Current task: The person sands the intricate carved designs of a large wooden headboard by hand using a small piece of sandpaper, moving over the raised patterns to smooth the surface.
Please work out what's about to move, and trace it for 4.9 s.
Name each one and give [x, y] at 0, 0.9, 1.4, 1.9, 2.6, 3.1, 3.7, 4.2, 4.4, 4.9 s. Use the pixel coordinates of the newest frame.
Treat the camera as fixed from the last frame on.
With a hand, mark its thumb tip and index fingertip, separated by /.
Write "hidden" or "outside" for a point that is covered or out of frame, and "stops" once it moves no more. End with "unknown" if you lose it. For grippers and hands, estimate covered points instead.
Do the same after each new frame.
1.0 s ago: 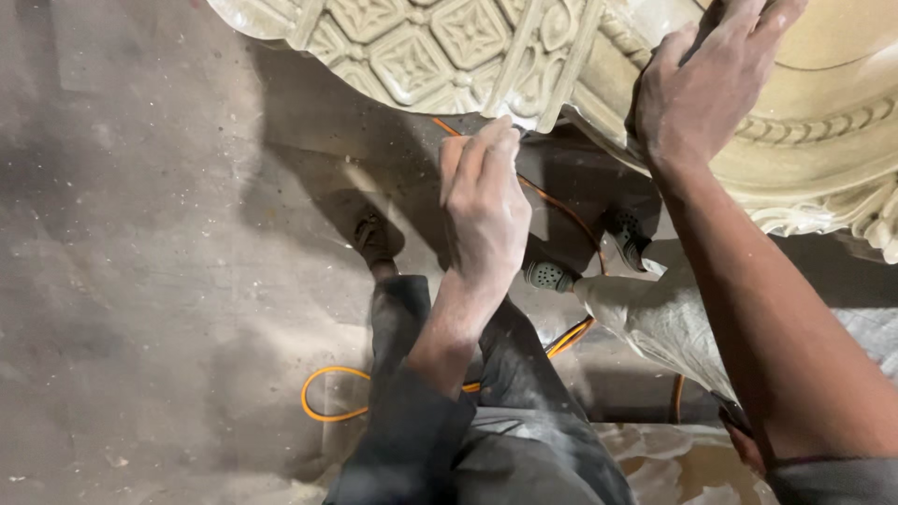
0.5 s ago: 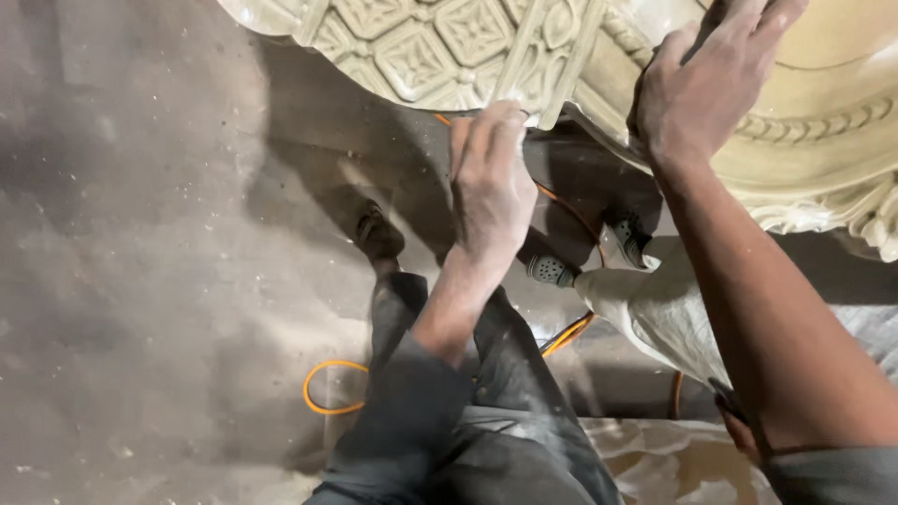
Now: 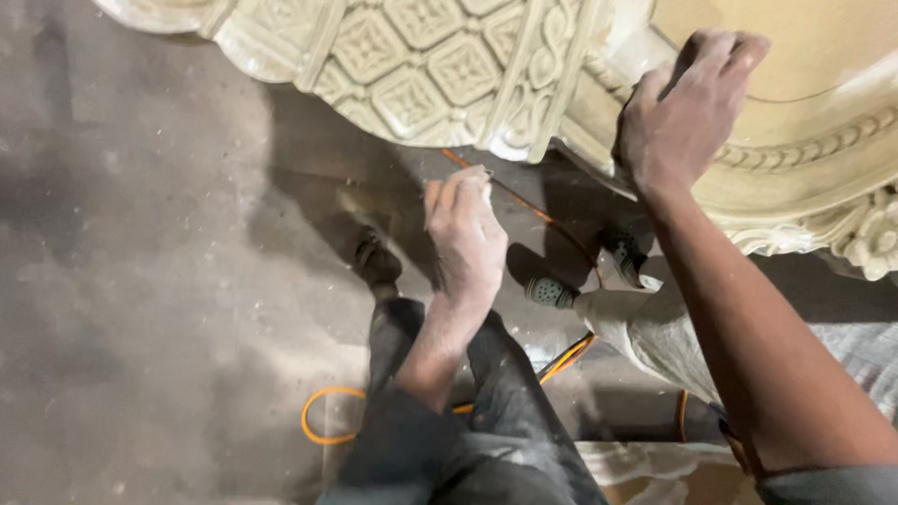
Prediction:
small piece of sandpaper: [485, 177] [513, 169] [496, 158] hidden hidden [473, 219] [485, 182] [448, 181] [508, 181] [471, 166]
left hand: [491, 178]/[493, 167] [511, 193]/[510, 191] [495, 176]/[492, 175] [470, 176]/[468, 176] [455, 182]/[454, 180] [463, 226]/[472, 211] [464, 192]/[477, 176] [465, 197]/[464, 186] [485, 212]/[499, 192] [459, 187]/[474, 181]
right hand: [670, 79]/[706, 47] [660, 76]/[721, 35] [665, 83]/[733, 30] [668, 90]/[727, 33] [658, 90]/[707, 42] [657, 88]/[688, 53] [644, 72]/[704, 27] [647, 83]/[684, 47] [642, 92]/[679, 53] [648, 86]/[683, 52]

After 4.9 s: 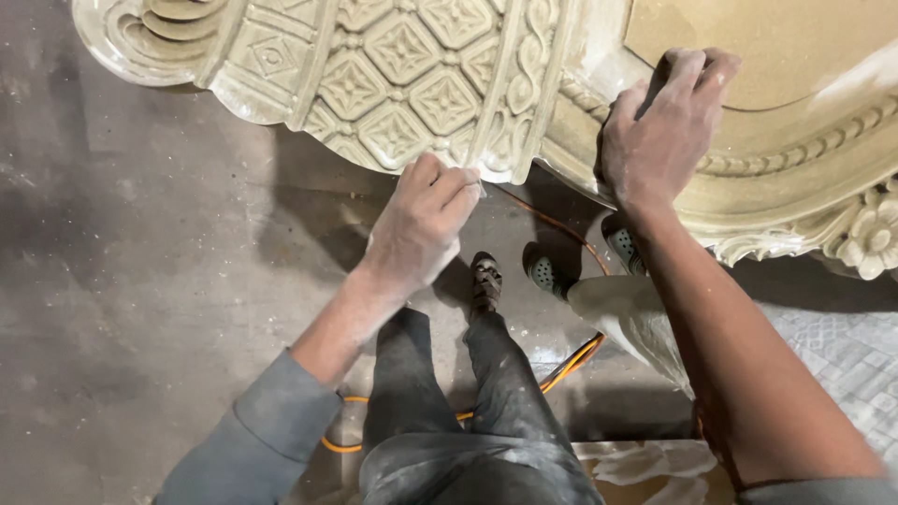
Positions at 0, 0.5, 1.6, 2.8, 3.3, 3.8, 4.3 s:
small piece of sandpaper: [476, 184] [497, 180] [530, 167] [379, 37] outside outside outside
left hand: [465, 203]/[479, 198] [476, 203]/[492, 187] [514, 177]/[532, 164] [375, 54]/[395, 28] outside outside outside
right hand: [643, 99]/[676, 65] [644, 106]/[676, 70] [645, 106]/[677, 82] [687, 79]/[710, 59] [576, 74]/[639, 95] outside/[471, 41] outside

